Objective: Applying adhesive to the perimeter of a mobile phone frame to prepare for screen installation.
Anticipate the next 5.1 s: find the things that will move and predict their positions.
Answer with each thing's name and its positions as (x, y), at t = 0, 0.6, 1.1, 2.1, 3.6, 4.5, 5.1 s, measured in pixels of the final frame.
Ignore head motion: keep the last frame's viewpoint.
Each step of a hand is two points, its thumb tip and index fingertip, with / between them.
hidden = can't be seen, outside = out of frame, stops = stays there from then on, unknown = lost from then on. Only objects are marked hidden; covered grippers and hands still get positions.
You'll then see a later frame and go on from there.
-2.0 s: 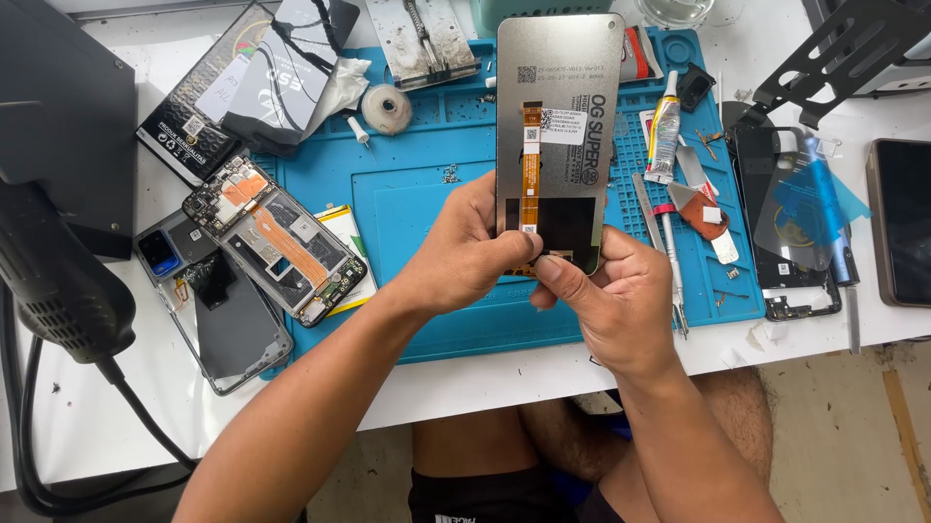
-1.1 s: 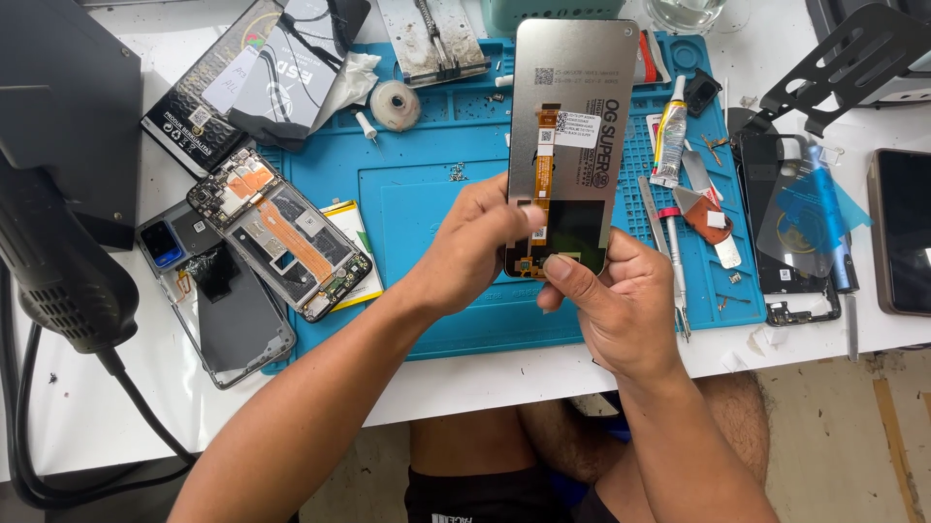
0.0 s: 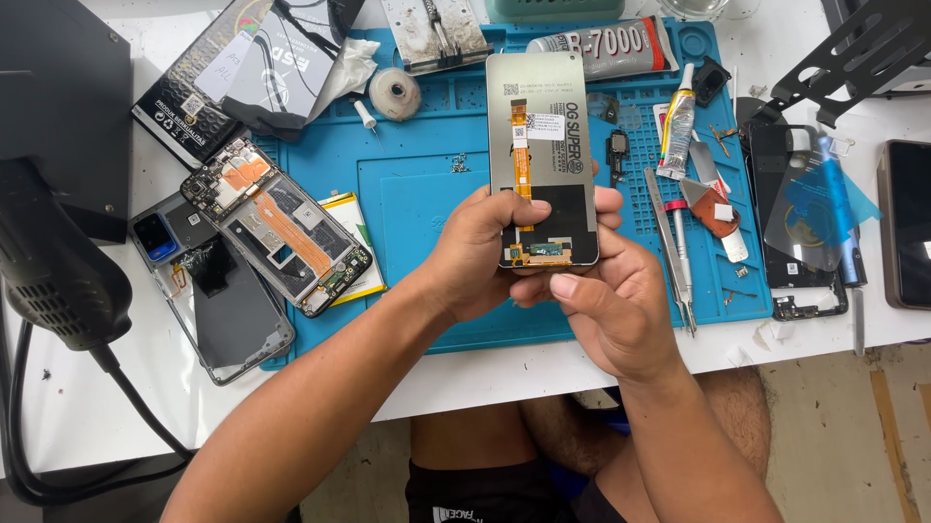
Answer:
replacement phone screen with orange flex cable: (543, 160) (545, 152) (548, 142) (576, 186) (602, 212) (643, 202) (647, 207)
left hand: (545, 205)/(597, 184) (553, 217)/(604, 188) (557, 219)/(608, 184) (532, 150)/(586, 138) (575, 204)/(568, 198) (581, 219)/(581, 200) (577, 224)/(583, 185)
right hand: (557, 282)/(535, 236) (545, 272)/(538, 245) (549, 269)/(537, 243) (551, 276)/(529, 228) (639, 238)/(567, 198) (685, 223)/(617, 221) (681, 237)/(610, 191)

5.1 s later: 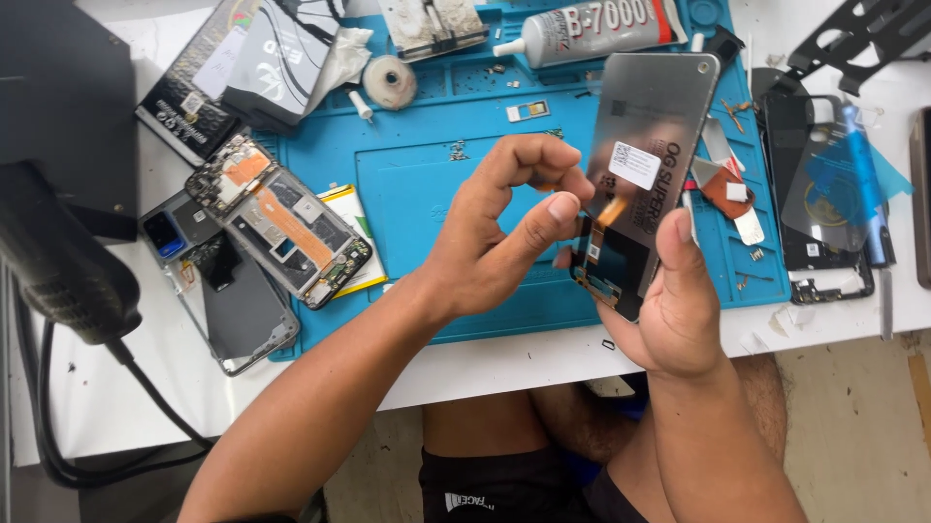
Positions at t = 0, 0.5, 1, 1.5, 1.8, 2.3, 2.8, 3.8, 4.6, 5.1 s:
replacement phone screen with orange flex cable: (643, 182) (625, 201) (654, 163) (789, 131) (681, 156) (384, 120) (311, 122) (302, 111) (327, 125) (327, 125)
phone mid-frame: (278, 222) (278, 222) (278, 222) (278, 222) (278, 222) (278, 222) (278, 222) (278, 222) (278, 222) (258, 210)
left hand: (566, 201)/(575, 161) (539, 184)/(551, 159) (540, 173)/(560, 181) (606, 288)/(571, 295) (605, 299)/(567, 300) (622, 393)/(593, 355) (615, 389)/(599, 356) (610, 395)/(640, 356) (608, 386)/(644, 352) (612, 346)/(641, 323)
right hand: (679, 212)/(608, 167) (663, 223)/(578, 175) (667, 186)/(623, 134) (785, 153)/(794, 109) (690, 172)/(695, 125) (409, 134)/(391, 100) (343, 125)/(343, 97) (362, 190)/(347, 107) (307, 209)/(282, 145) (278, 270)/(265, 179)

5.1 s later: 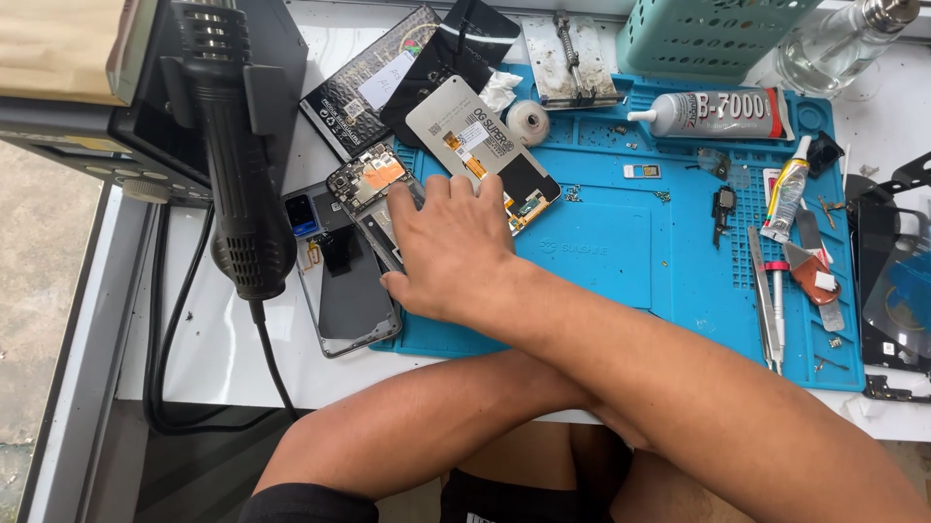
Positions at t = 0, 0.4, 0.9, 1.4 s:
phone mid-frame: (386, 215) (386, 215) (383, 257) (750, 462)
left hand: (685, 407)/(713, 391) (585, 309)/(603, 303) (646, 342)/(671, 342) (666, 361)/(691, 374)
right hand: (394, 272)/(402, 190) (402, 263)/(414, 186) (394, 309)/(411, 239) outside/(658, 408)

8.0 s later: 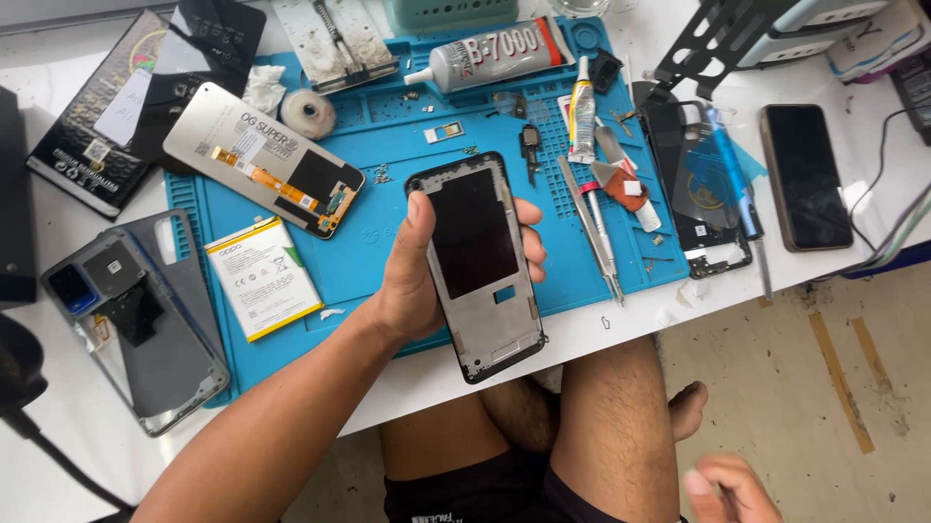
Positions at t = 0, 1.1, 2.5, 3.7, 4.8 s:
phone mid-frame: (477, 267) (472, 247) (492, 269) (496, 236) (510, 241)
small yellow and silver glue tube: (582, 118) (586, 115) (563, 193) (576, 207) (650, 256)
small white glue cap: (583, 68) (588, 69) (554, 156) (567, 175) (574, 242)
left hand: (413, 198)/(536, 219) (459, 203)/(524, 194) (445, 200)/(550, 237) (497, 298)/(464, 190) (517, 299)/(494, 192)
right hand: (694, 476)/(688, 485) (592, 114)/(608, 97) (544, 192)/(568, 184) (543, 219)/(553, 215) (631, 266)/(665, 235)

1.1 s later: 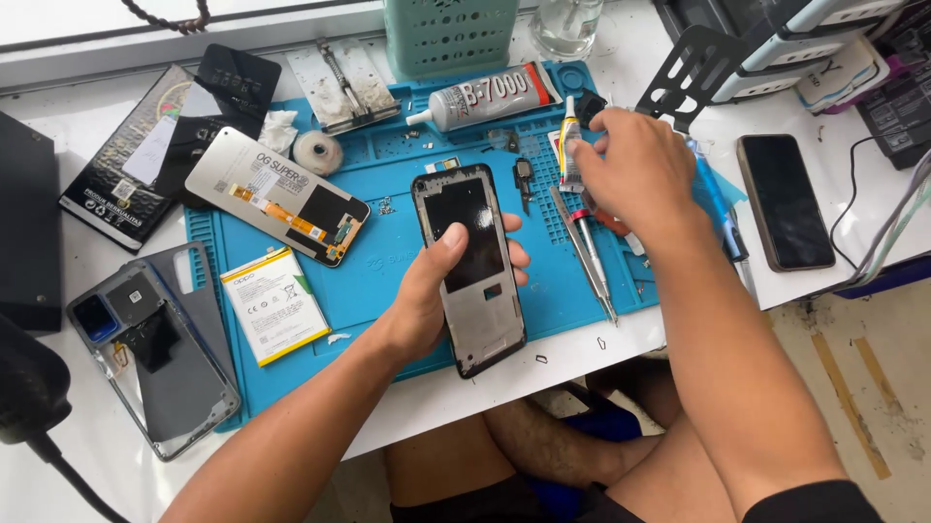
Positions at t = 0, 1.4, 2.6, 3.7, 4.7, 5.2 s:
phone mid-frame: (470, 270) (488, 290) (493, 260) (506, 265) (487, 269) (487, 269)
small yellow and silver glue tube: (570, 148) (547, 219) (563, 231) (632, 274) (595, 303) (594, 303)
small white glue cap: (570, 108) (538, 187) (553, 202) (562, 263) (525, 298) (503, 305)
left hand: (456, 229)/(517, 220) (443, 227)/(541, 258) (495, 318)/(461, 217) (514, 319)/(490, 219) (546, 310)/(534, 310) (541, 311)/(519, 309)
right hand: (579, 145)/(593, 130) (535, 218)/(557, 210) (536, 243)/(546, 239) (620, 285)/(651, 256) (595, 323)/(612, 301) (603, 319)/(623, 296)

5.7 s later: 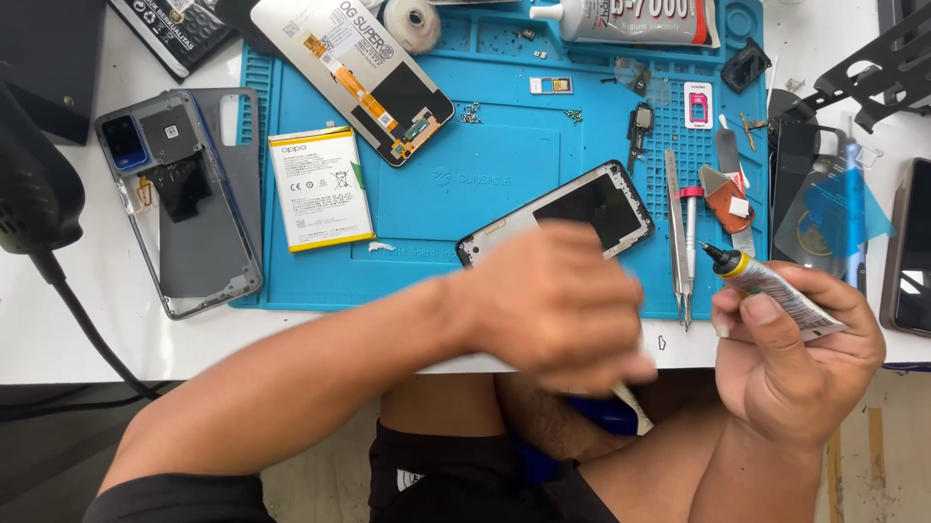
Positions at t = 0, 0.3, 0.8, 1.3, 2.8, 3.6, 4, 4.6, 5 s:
small yellow and silver glue tube: (778, 293) (711, 276) (533, 255) (528, 250) (514, 248) (516, 246) (519, 246) (524, 245) (528, 245)
left hand: (652, 374)/(601, 336) (609, 461)/(591, 450) (567, 454)/(561, 460) (568, 459)/(562, 460) (601, 483)/(585, 455) stops
right hand: (752, 298)/(780, 277) (669, 274)/(706, 252) (508, 259)/(519, 238) (503, 256)/(516, 233) (498, 256)/(507, 235) (501, 255)/(510, 232) (503, 252)/(511, 232) stops

